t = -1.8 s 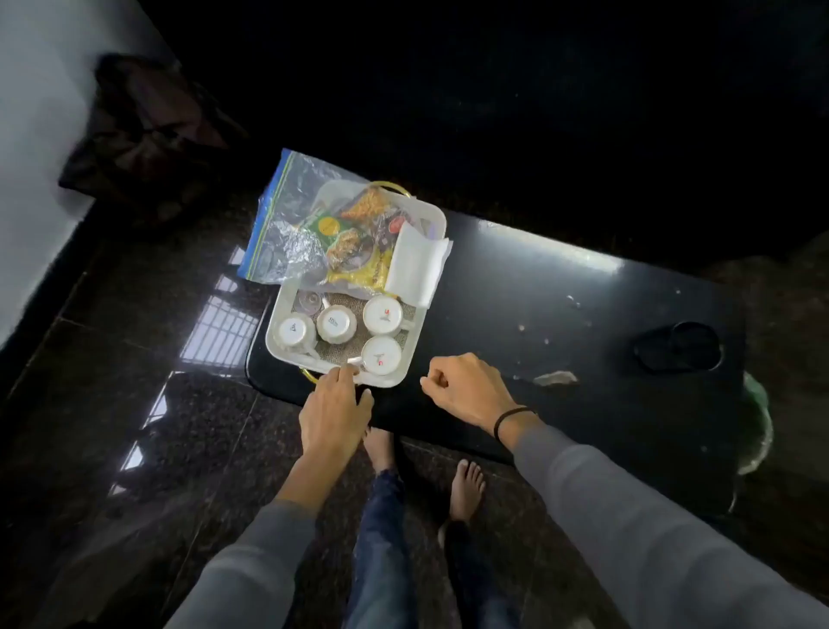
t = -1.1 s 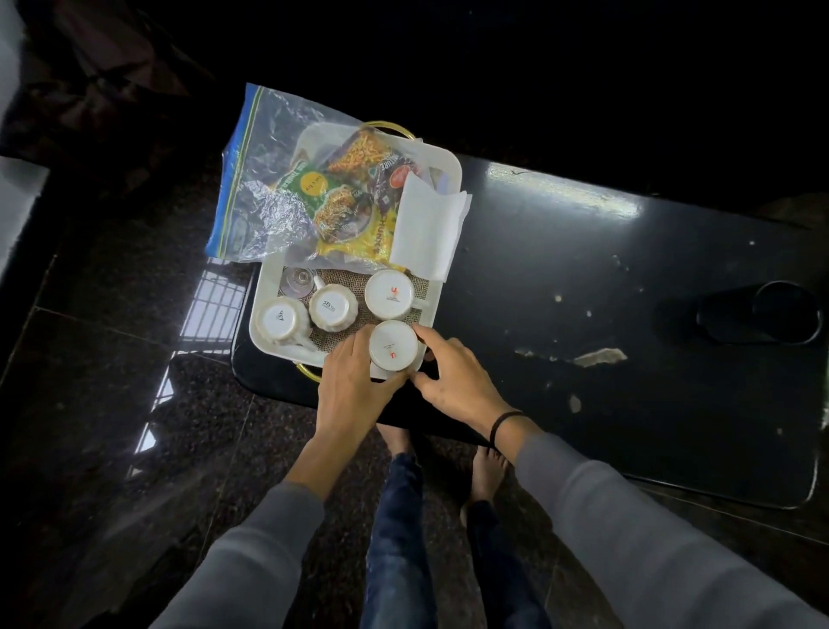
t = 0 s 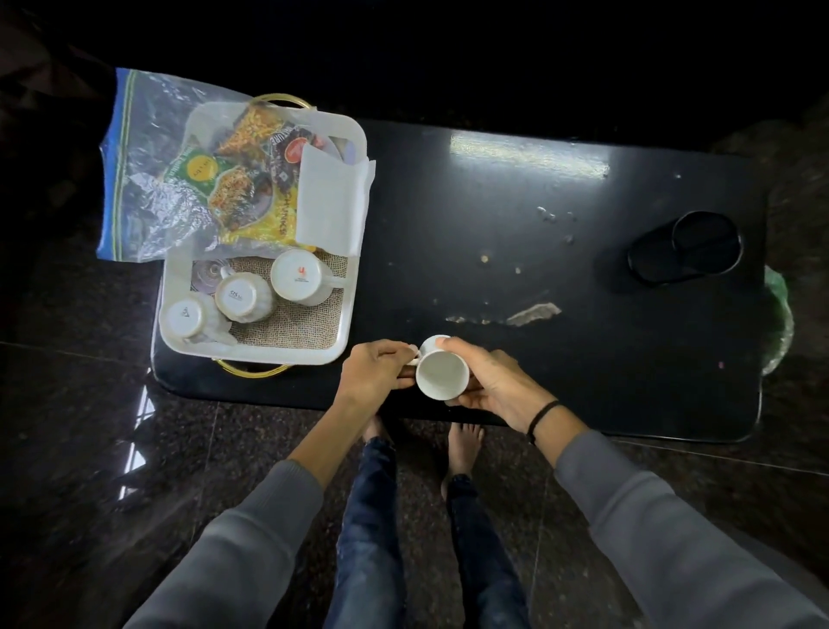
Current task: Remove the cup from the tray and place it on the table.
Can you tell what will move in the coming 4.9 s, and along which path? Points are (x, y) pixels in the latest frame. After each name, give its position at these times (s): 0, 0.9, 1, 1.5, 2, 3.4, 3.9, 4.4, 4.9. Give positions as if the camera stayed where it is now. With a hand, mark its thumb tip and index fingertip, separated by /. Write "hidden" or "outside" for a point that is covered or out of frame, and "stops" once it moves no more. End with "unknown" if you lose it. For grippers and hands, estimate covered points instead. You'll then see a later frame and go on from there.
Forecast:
white mug with red base logo: (299, 276) (299, 276) (299, 276) (309, 277) (385, 262) (529, 383) (529, 375) stops
left hand: (410, 350)/(417, 352) (319, 289)/(311, 265) (300, 283)/(288, 244) (317, 299)/(305, 243) (410, 283)/(381, 217) (512, 363)/(512, 360) (514, 353)/(515, 363) (303, 323)/(301, 307) (241, 313)/(248, 264)
right hand: (439, 342)/(446, 365) (378, 287)/(387, 297) (345, 291)/(350, 285) (343, 284)/(336, 280) (427, 266)/(421, 260) (554, 383)/(545, 397) (568, 353)/(562, 358) (364, 316)/(370, 317) (272, 318)/(283, 313)

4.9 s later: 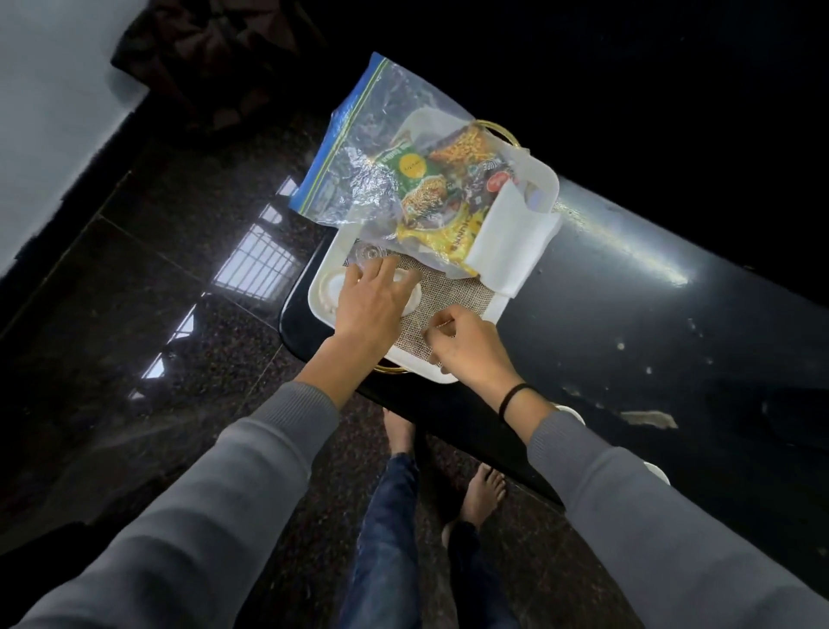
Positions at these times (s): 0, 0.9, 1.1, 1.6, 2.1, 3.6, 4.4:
small white fluted cup: (404, 293) (566, 327) (601, 354) (590, 381) (583, 370) stops
small white fluted cup: (337, 289) (337, 289) (337, 289) (337, 289) (337, 289) (427, 292) (682, 411)
left hand: (390, 308)/(415, 266) (595, 313)/(554, 318) (589, 330)/(579, 337) (584, 358)/(574, 358) (568, 345)/(560, 352) (460, 304)/(431, 274) (636, 437)/(636, 379)
right hand: (425, 327)/(430, 325) (568, 342)/(581, 303) (617, 334)/(606, 332) (605, 344)/(585, 380) (603, 338)/(599, 383) (452, 272)/(443, 294) (663, 425)/(690, 394)

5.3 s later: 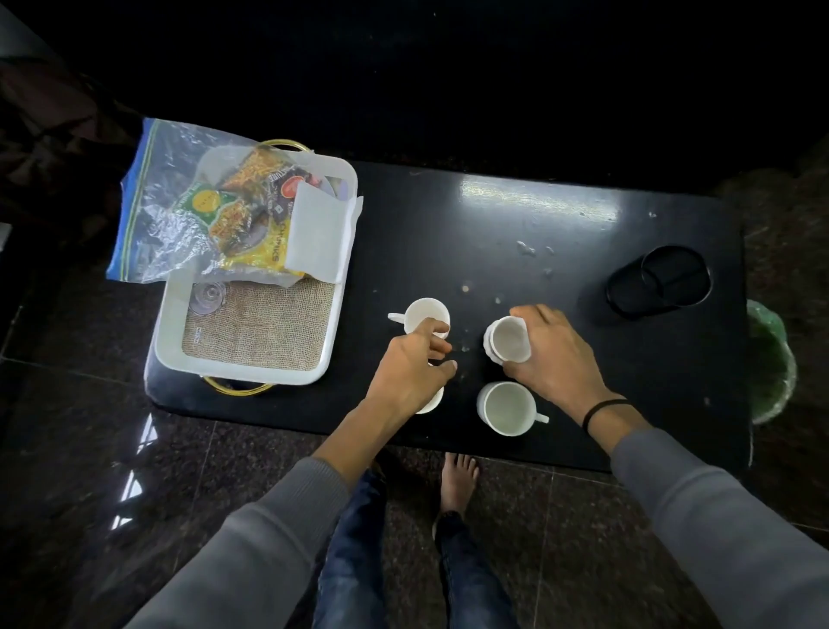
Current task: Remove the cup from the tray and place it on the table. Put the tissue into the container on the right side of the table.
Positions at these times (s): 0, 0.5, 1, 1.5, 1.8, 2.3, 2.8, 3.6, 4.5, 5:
white paper tissue: (321, 233) (321, 233) (321, 233) (328, 216) (332, 230) (353, 246) (392, 249) (525, 254) (680, 297) (653, 281)
left hand: (453, 362)/(446, 328) (432, 334)/(424, 301) (303, 252)/(283, 220) (307, 234)/(289, 223) (302, 229)/(298, 230) (316, 212)/(320, 231) (358, 222)/(360, 222) (465, 241)/(474, 231) (597, 263)/(613, 265) (592, 271)/(608, 273)
right hand: (506, 365)/(514, 316) (474, 326)/(479, 276) (314, 266)/(320, 233) (302, 256)/(306, 230) (311, 244)/(324, 216) (326, 254)/(347, 206) (382, 226)/(392, 218) (544, 249)/(551, 233) (760, 278)/(750, 286) (712, 269)/(723, 266)

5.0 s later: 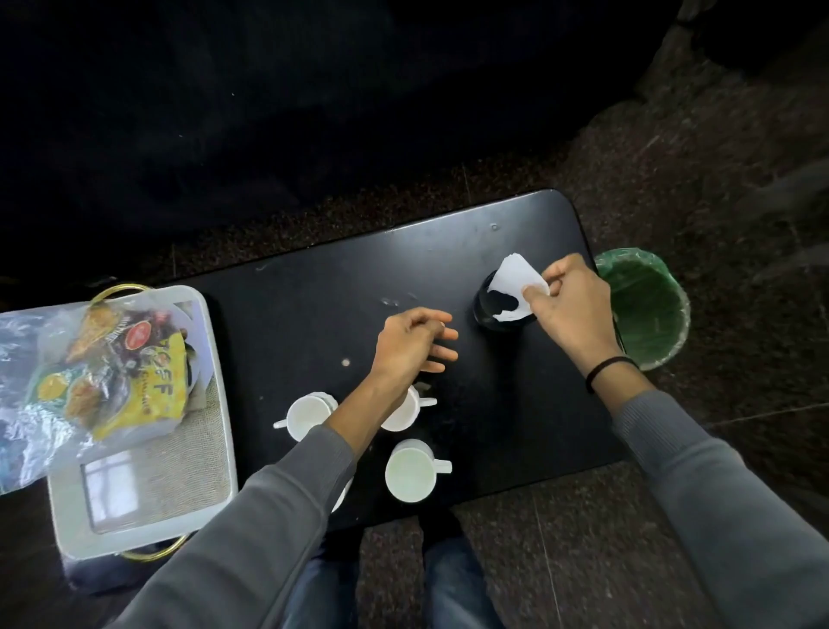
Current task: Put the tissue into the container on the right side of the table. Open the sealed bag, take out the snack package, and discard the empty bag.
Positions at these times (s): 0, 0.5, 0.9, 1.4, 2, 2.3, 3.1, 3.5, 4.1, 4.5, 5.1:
white paper tissue: (517, 285) (540, 280) stops
clear zip bag with blue seal: (78, 389) (78, 389) (78, 389) (67, 378) (83, 367) (28, 375) (42, 393) (33, 399) (63, 390) (34, 415) (52, 393)
green snack packet: (64, 392) (64, 392) (64, 392) (64, 392) (64, 392) hidden hidden hidden (64, 431) (2, 455) outside
yellow soya chunks packet: (146, 390) (146, 390) (146, 390) (146, 390) (146, 390) (97, 431) hidden hidden hidden hidden hidden
dark brown mixture snack packet: (118, 333) (118, 333) (118, 333) (118, 333) (118, 333) (51, 347) hidden hidden (77, 395) (44, 392) (26, 420)
left hand: (433, 326)/(449, 321) (377, 343)/(393, 334) (236, 395)/(250, 382) (40, 462)/(36, 450) outside outside outside outside outside outside outside
right hand: (533, 288)/(545, 280) (430, 312)/(448, 299) (265, 385)/(271, 371) (106, 442)/(119, 421) (56, 434)/(71, 416) outside outside outside outside/(6, 403) outside outside

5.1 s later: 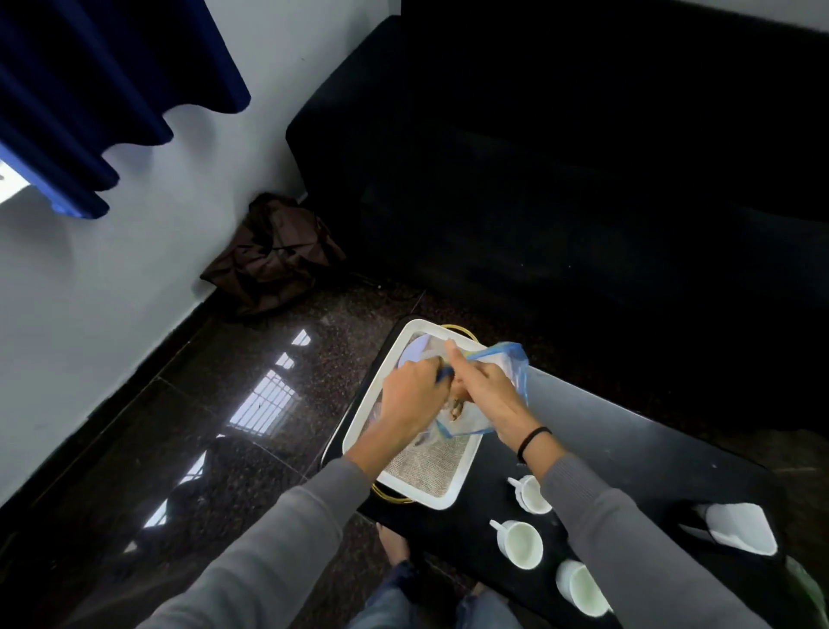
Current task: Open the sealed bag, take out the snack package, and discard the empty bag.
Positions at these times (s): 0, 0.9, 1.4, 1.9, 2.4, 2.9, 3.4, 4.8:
clear zip bag with blue seal: (482, 386) (471, 358) (470, 378) (430, 416) (421, 444) (423, 449) (426, 447) (458, 450)
green snack packet: (448, 376) (446, 339) (446, 352) (493, 376) (521, 370) (467, 356) (454, 354) (455, 355)
yellow soya chunks packet: hidden (404, 333) (396, 351) (392, 397) (392, 416) (399, 416) (404, 413) (440, 405)
dark brown mixture snack packet: (443, 383) (426, 397) (424, 415) (396, 450) (385, 469) (385, 468) (389, 465) (414, 466)
left hand: (444, 364)/(435, 377) (418, 333)/(436, 364) (400, 349)/(418, 369) (377, 398)/(376, 412) (378, 411)/(377, 423) (389, 403)/(386, 419) (393, 402)/(391, 417) (422, 414)/(421, 427)
right hand: (448, 344)/(454, 395) (537, 279)/(475, 309) (465, 355)/(474, 351) (483, 377)/(492, 376) (515, 367)/(530, 374) (464, 351)/(476, 352) (469, 365)/(483, 364) (468, 412)/(463, 421)

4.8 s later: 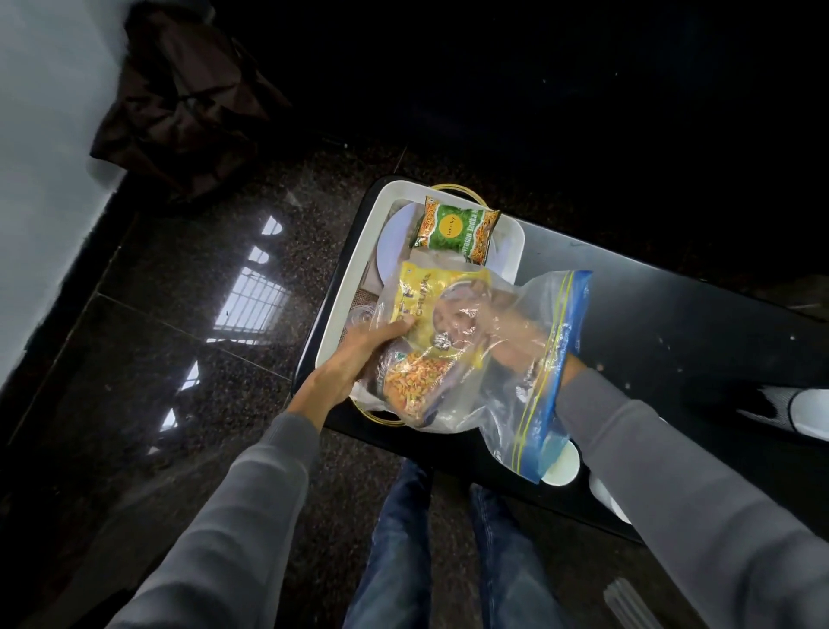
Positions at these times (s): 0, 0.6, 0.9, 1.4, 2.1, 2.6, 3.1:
clear zip bag with blue seal: (469, 363) (428, 340) (408, 347) (405, 388) (406, 390) (426, 387) (441, 383)
yellow soya chunks packet: (440, 309) (462, 320) (523, 310) (568, 286) (444, 280) (444, 289) (444, 289)
dark brown mixture snack packet: (412, 383) (385, 375) (357, 387) (337, 422) (331, 420) (356, 415) (388, 399)
left hand: (415, 323)/(416, 335) (352, 324)/(364, 345) (332, 333)/(337, 350) (327, 350)/(342, 362) (321, 338)/(342, 343) (337, 337)/(358, 348) (358, 323)/(377, 332)
right hand: (483, 317)/(478, 335) (481, 312)/(470, 314) (511, 301)/(510, 301) (588, 285)/(581, 288) (456, 290)/(454, 281) (525, 309)/(505, 298) (491, 349)/(484, 342)

